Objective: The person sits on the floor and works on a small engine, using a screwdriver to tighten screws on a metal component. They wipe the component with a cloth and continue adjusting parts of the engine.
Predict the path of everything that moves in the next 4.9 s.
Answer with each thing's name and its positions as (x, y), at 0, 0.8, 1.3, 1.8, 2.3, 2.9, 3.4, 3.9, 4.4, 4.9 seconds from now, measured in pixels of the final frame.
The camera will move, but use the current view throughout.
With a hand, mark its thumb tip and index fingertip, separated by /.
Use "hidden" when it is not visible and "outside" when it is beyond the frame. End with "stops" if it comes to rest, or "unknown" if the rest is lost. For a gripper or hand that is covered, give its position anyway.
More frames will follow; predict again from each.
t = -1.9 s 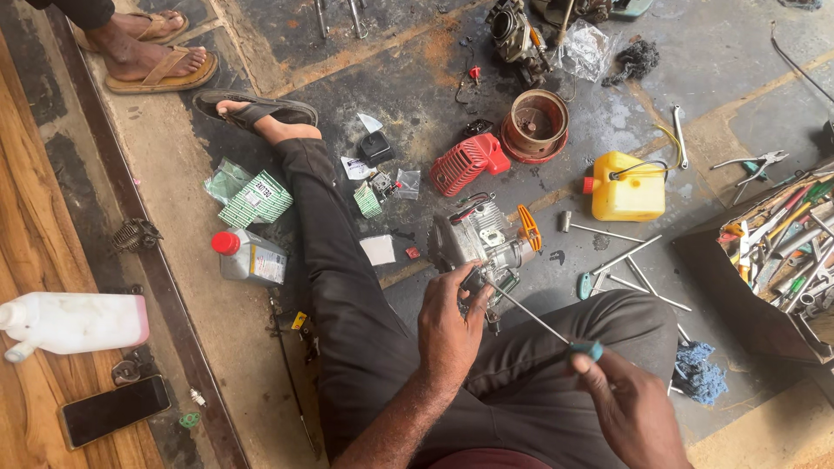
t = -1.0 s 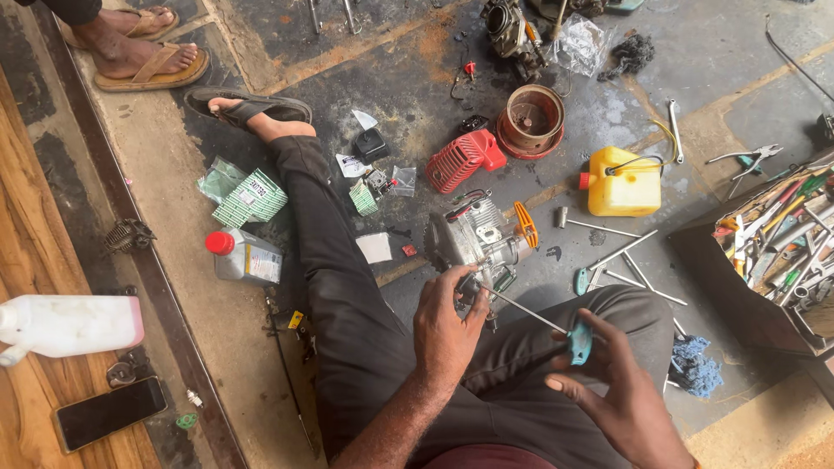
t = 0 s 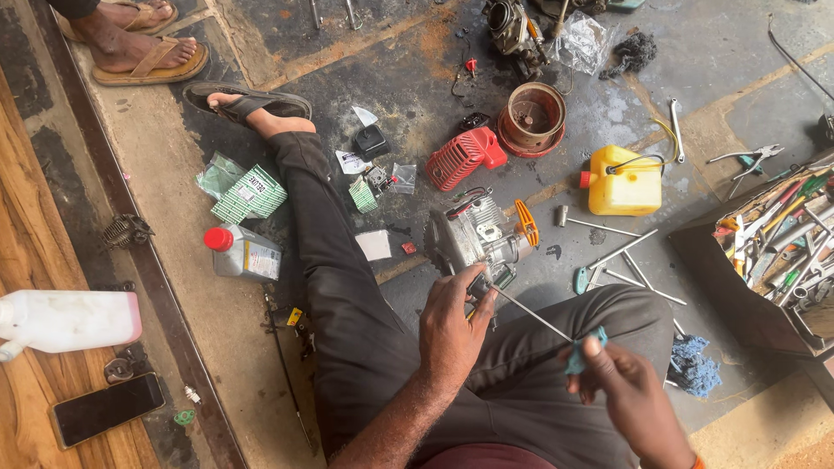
teal T-handle screwdriver: (547, 324) (549, 318) (539, 323) (552, 322) (551, 324) (534, 337) (544, 348) (578, 284) (532, 280) hidden
small black engine flange: (477, 285) (476, 285) (469, 288) (483, 285) (482, 287) (493, 293) (487, 304) (464, 272) (491, 277) (517, 290)
left hand: (494, 293)/(480, 265) (493, 293)/(479, 265) (487, 293)/(465, 272) (500, 298)/(478, 283) (497, 301)/(478, 277) (501, 308)/(490, 278) (502, 314)/(485, 295) (470, 284)/(458, 259) (489, 288)/(474, 271) (502, 282)/(498, 277)
right hand: (573, 364)/(574, 338) (583, 374)/(600, 324) (585, 365)/(588, 340) (583, 377)/(601, 328) (581, 370)/(591, 340) (553, 369)/(564, 345) (567, 375)/(571, 333) (598, 316)/(596, 306) (533, 309)/(542, 278) (521, 312)/(532, 270)

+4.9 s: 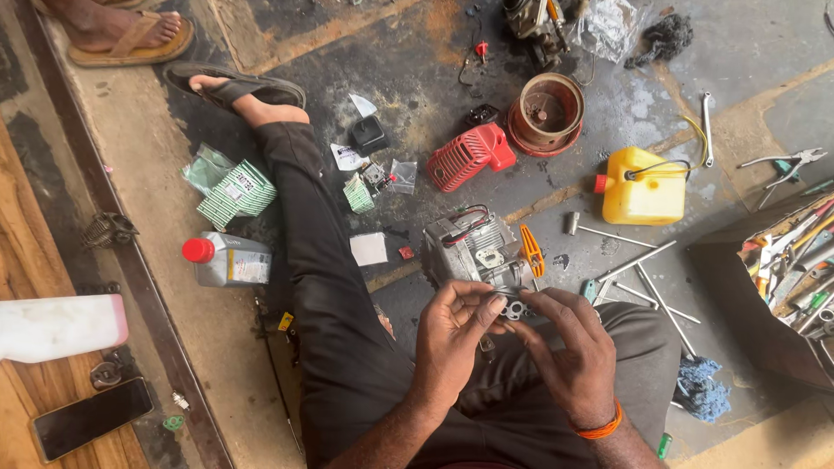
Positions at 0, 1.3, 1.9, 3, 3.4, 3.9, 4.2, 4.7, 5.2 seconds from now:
small silver engine with orange pull handle: (477, 257) (483, 266) (489, 269) (495, 269) (494, 267) (491, 266) (491, 265) (490, 264) (471, 245)
small black engine flange: (512, 309) (551, 318) hidden hidden hidden hidden hidden hidden hidden
left hand: (497, 300)/(493, 291) (514, 341)/(477, 290) (518, 337)/(485, 289) (524, 334)/(492, 290) (524, 334)/(493, 290) (519, 330)/(491, 293) (519, 330)/(490, 293) (517, 328)/(487, 292) (515, 287)/(465, 248)
right hand: (514, 332)/(530, 291) (549, 336)/(557, 301) (562, 344)/(570, 305) (569, 337)/(576, 307) (566, 337)/(569, 305) (560, 332)/(567, 301) (556, 331)/(561, 302) (554, 330)/(560, 303) (529, 294)/(521, 267)

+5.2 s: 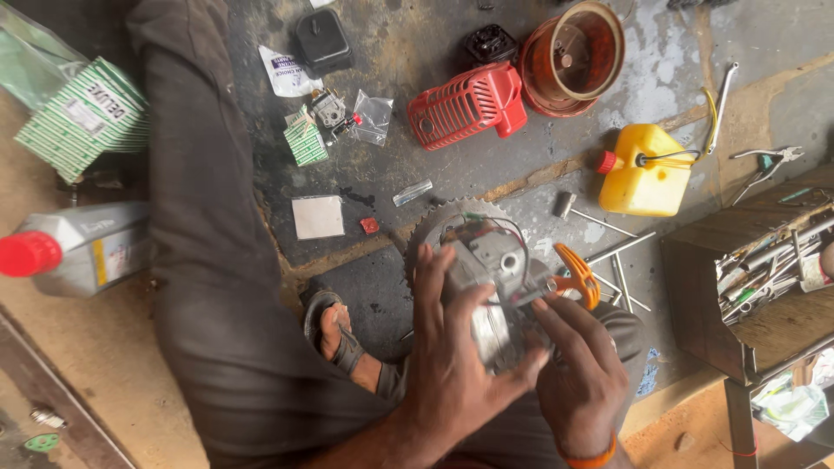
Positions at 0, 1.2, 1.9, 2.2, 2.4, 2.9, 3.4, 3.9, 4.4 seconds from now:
teal T-handle screwdriver: hidden (528, 291) (520, 262) (502, 261) (513, 265) (671, 409) (638, 375) (624, 393) (647, 427)
small silver engine with orange pull handle: (493, 287) (510, 291) (512, 300) (506, 295) (505, 290) (514, 294) (505, 285) stops
left hand: (541, 352)/(481, 286) (534, 292)/(479, 226) (534, 297)/(478, 224) (529, 292)/(470, 222) (529, 293)/(469, 222) (539, 295)/(481, 219) (530, 285)/(474, 213) (533, 286)/(475, 216) (538, 287)/(481, 218)
right hand: (540, 333)/(543, 307) (558, 294)/(569, 279) (493, 292)/(512, 268) (471, 282)/(476, 274) (490, 291)/(500, 278) (694, 456)/(706, 431) (656, 413)/(667, 387) (670, 455)/(648, 416) outside/(675, 375)

